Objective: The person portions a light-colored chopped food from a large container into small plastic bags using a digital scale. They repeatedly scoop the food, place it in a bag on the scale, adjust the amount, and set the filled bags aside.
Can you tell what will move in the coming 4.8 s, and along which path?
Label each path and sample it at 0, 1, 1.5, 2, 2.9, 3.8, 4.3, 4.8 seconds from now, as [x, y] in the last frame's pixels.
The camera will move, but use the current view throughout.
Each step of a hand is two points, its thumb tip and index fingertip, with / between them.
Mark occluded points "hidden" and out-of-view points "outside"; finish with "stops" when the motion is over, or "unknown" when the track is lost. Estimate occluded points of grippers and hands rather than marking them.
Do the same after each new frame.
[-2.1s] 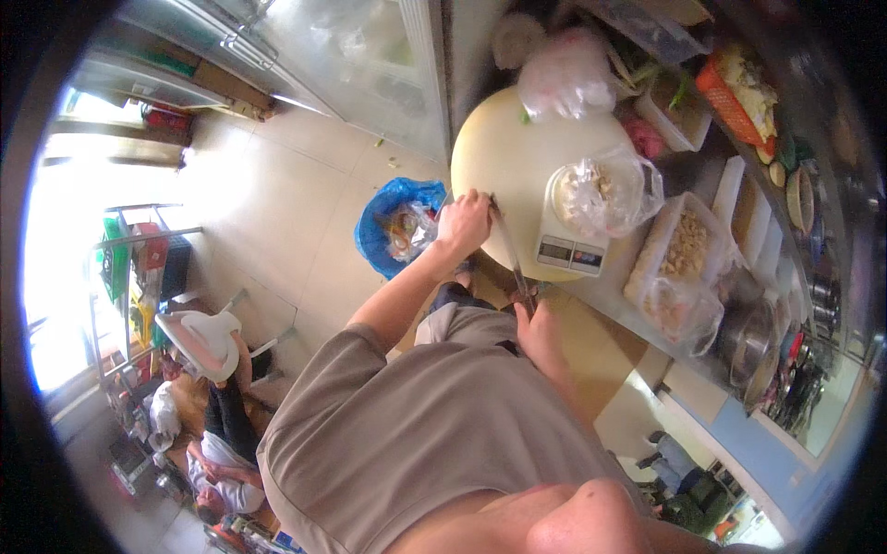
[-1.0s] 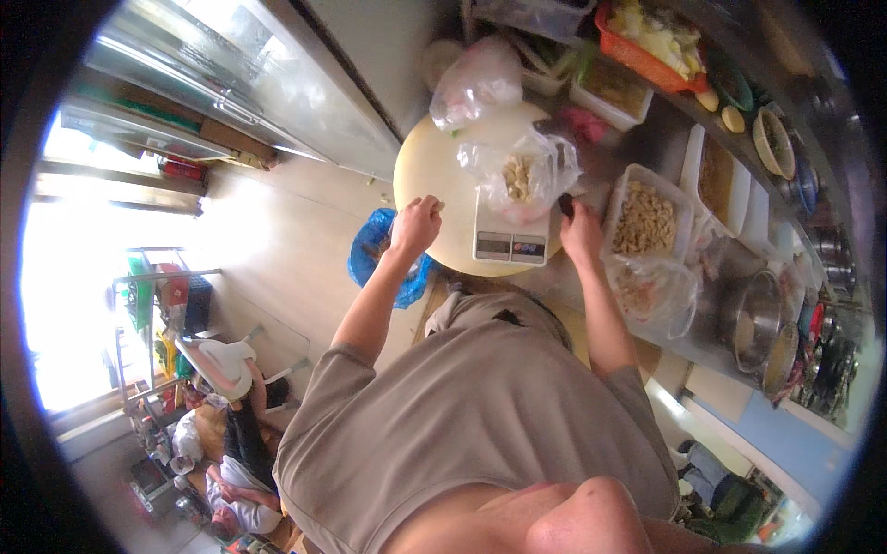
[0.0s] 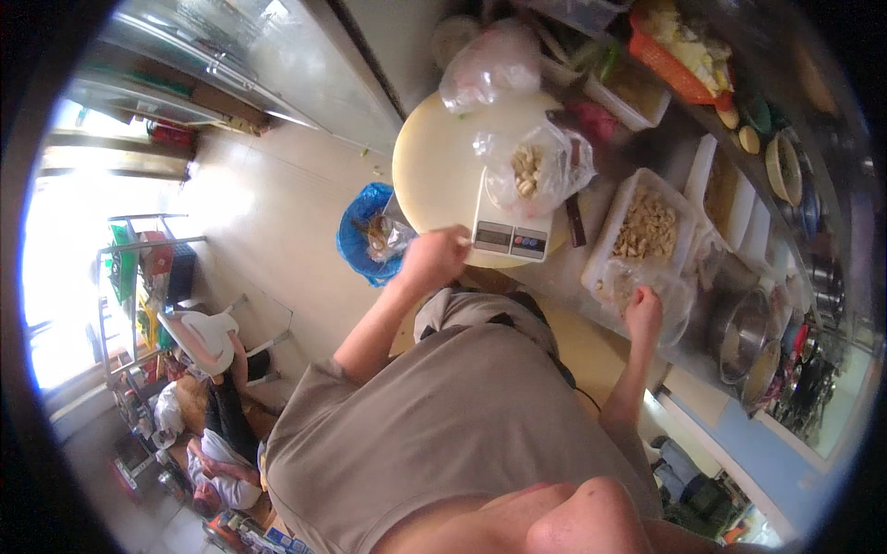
small clear plastic bag for chopped food: [644, 298] [641, 269] [681, 266] [620, 185] [631, 284] [616, 205] [638, 291] [640, 287]
left hand: [468, 248]/[465, 238] [631, 308]/[629, 301] [529, 268]/[531, 259] [507, 268]/[510, 253] [468, 227]/[460, 224] [445, 249]/[439, 244] [444, 241]/[439, 238] [471, 219]/[459, 207]
right hand: [637, 291]/[638, 291] [622, 256]/[626, 243] [663, 235]/[664, 227] [584, 148]/[584, 142] [616, 264]/[619, 263] [604, 169]/[602, 150] [631, 275]/[636, 271] [633, 291]/[635, 271]

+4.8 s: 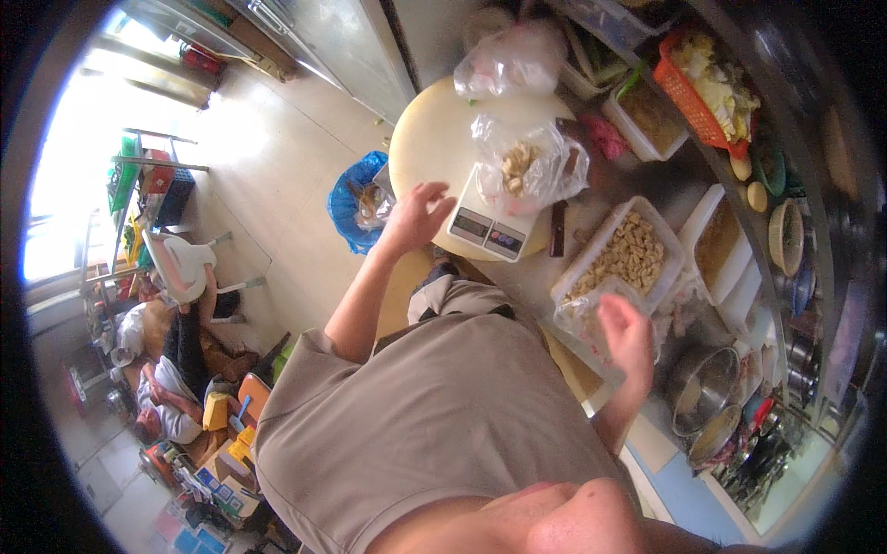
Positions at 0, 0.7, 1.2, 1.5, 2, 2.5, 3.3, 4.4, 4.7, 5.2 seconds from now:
small clear plastic bag for chopped food: [524, 163] [535, 174] [520, 190] [526, 186] [531, 214] [531, 210] [565, 206] [691, 186] stops
small clear plastic bag for chopped food: [596, 321] [596, 321] [596, 321] [596, 321] [596, 321] [596, 321] [596, 321] [619, 315] [602, 303] [591, 299]
left hand: [452, 201]/[445, 189] [494, 112]/[522, 109] [516, 151]/[504, 147] [438, 104]/[433, 117] [564, 174]/[562, 173] [514, 155]/[498, 160] [561, 241]/[571, 216] [594, 345]/[606, 336] [577, 312]/[594, 280] [583, 297]/[595, 266]
right hand: [599, 313]/[606, 295] [629, 159]/[618, 140] [536, 154]/[552, 136] [616, 166]/[609, 162] [539, 185]/[590, 125] [545, 187]/[553, 163] [594, 225]/[591, 212] [610, 314]/[615, 303] [602, 318]/[604, 310] [596, 292]/[602, 284]

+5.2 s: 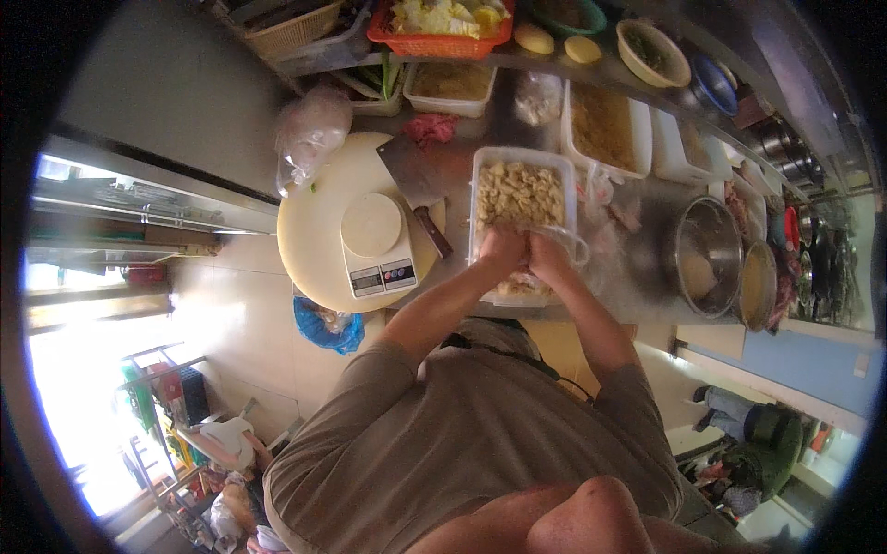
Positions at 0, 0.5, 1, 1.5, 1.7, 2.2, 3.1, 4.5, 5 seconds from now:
small clear plastic bag for chopped food: [527, 263] [525, 239] [523, 215] [377, 219] [370, 230] stops
small clear plastic bag for chopped food: hidden hidden hidden hidden hidden hidden [609, 243] [493, 222] [498, 255]
left hand: [519, 267]/[511, 234] [523, 206]/[523, 210] [485, 192]/[485, 187] [337, 223]/[343, 225] [329, 237]/[333, 238] [316, 279]/[322, 276] [273, 292]/[275, 290] [482, 233]/[501, 240] [437, 240]/[461, 227]
right hand: [527, 255]/[527, 243] [552, 219]/[542, 214] [570, 214]/[572, 178] [405, 190]/[416, 168] [431, 181]/[441, 169] [497, 203]/[497, 204] [622, 236]/[630, 239] [530, 299]/[524, 290] [560, 247]/[540, 233]

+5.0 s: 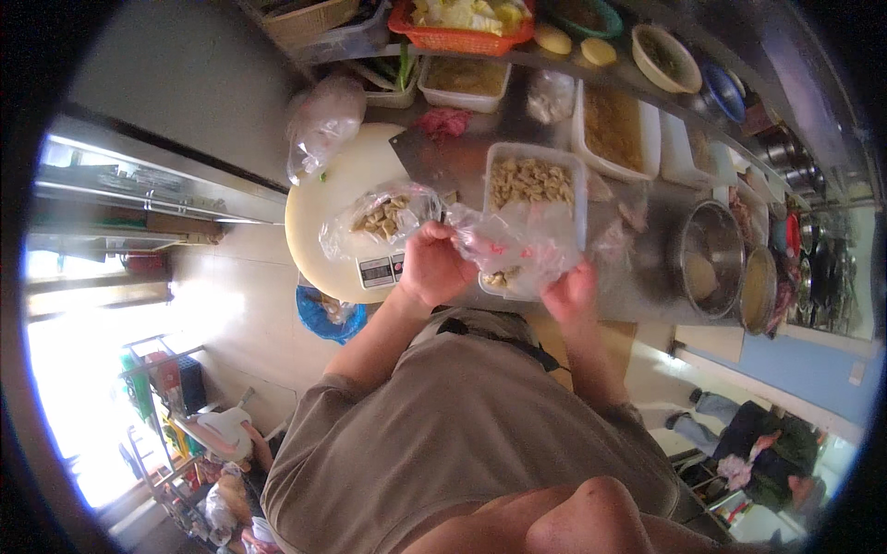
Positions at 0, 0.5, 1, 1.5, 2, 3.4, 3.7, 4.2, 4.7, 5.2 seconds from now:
small clear plastic bag for chopped food: [513, 249] [509, 261] [523, 290] [530, 254] [532, 240] [537, 239] [520, 244] [457, 203] [517, 183] [505, 217]
left hand: [455, 232]/[479, 220] [503, 222]/[506, 216] [506, 194]/[517, 202] [561, 342]/[566, 329] [402, 297]/[401, 293] [334, 276]/[333, 274] [349, 272]/[349, 271] [352, 276]/[353, 276] [335, 294]/[334, 291] [339, 284]/[340, 281]
right hand: [572, 243]/[553, 229] [511, 289]/[514, 271] [550, 294]/[535, 313] [513, 253]/[529, 240] [522, 240]/[523, 234] [528, 242]/[536, 229] [510, 249]/[514, 238] [451, 216]/[442, 196] [504, 201]/[505, 180] [485, 219]/[490, 200]

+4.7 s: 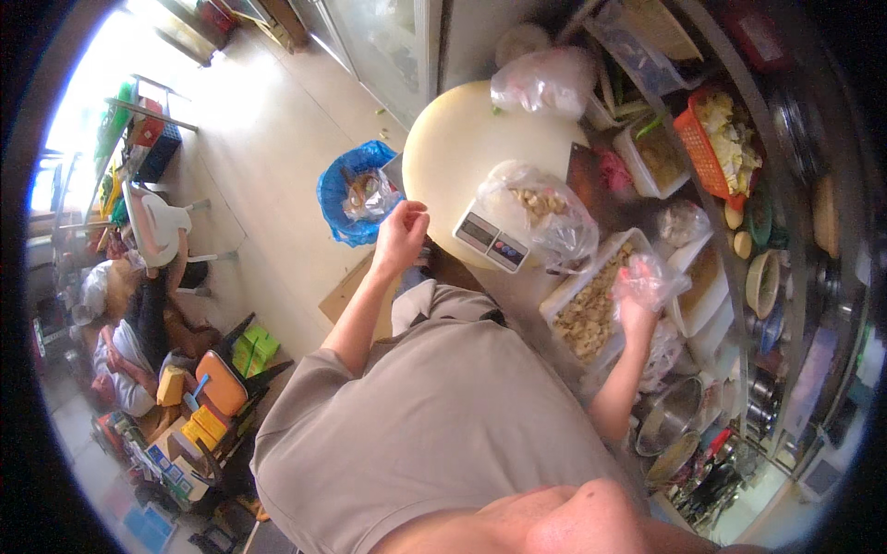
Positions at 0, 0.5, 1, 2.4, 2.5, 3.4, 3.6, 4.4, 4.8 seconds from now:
small clear plastic bag for chopped food: [542, 212] [542, 212] [542, 212] [561, 202] [546, 207] [555, 203] [554, 206] [646, 234] [674, 212]
small clear plastic bag for chopped food: [649, 283] [626, 298] [633, 282] [599, 316] stops
left hand: [426, 216]/[423, 211] [437, 211]/[436, 208] [429, 213]/[429, 211] [551, 165]/[569, 164] [568, 175]/[584, 172] [605, 183]/[596, 183] [587, 146]/[577, 156] [537, 239]/[546, 219] [497, 278]/[504, 259]
right hand: [618, 277]/[629, 263] [601, 278]/[612, 267] [611, 267]/[621, 257] [607, 228]/[605, 200] [577, 199]/[590, 160] [587, 185]/[599, 157] [612, 196]/[607, 188] [675, 247]/[670, 239] [704, 250]/[706, 247]

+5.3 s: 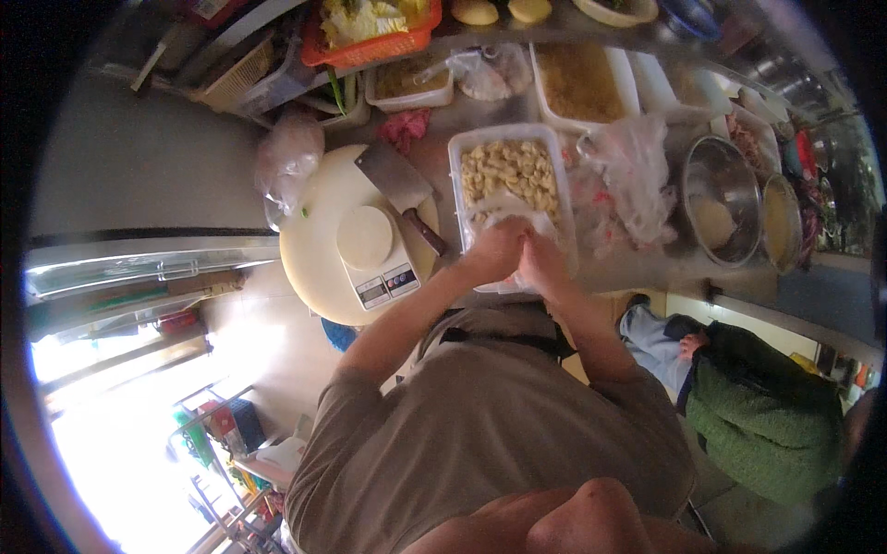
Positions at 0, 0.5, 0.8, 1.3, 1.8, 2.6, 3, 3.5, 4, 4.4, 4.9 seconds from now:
small clear plastic bag for chopped food: [513, 235] [504, 166] [507, 165] [524, 169] [531, 175] [352, 242] [337, 235] stops
left hand: [520, 246]/[524, 232] [504, 198]/[498, 171] [502, 191]/[500, 170] [501, 185]/[506, 170] [496, 151]/[491, 149] [320, 269]/[322, 265] [329, 291]/[321, 281] [327, 300]/[330, 294] [317, 293]/[318, 287] [315, 299]/[316, 294] [328, 317]/[329, 313]
right hand: [518, 251]/[521, 244] [508, 207]/[506, 163] [514, 194]/[511, 165] [511, 188]/[508, 177] [571, 171]/[553, 158] [410, 201]/[414, 179] [449, 196]/[453, 185] [476, 220]/[477, 219] [504, 252]/[505, 248] [521, 224]/[527, 218] [504, 206]/[517, 213]

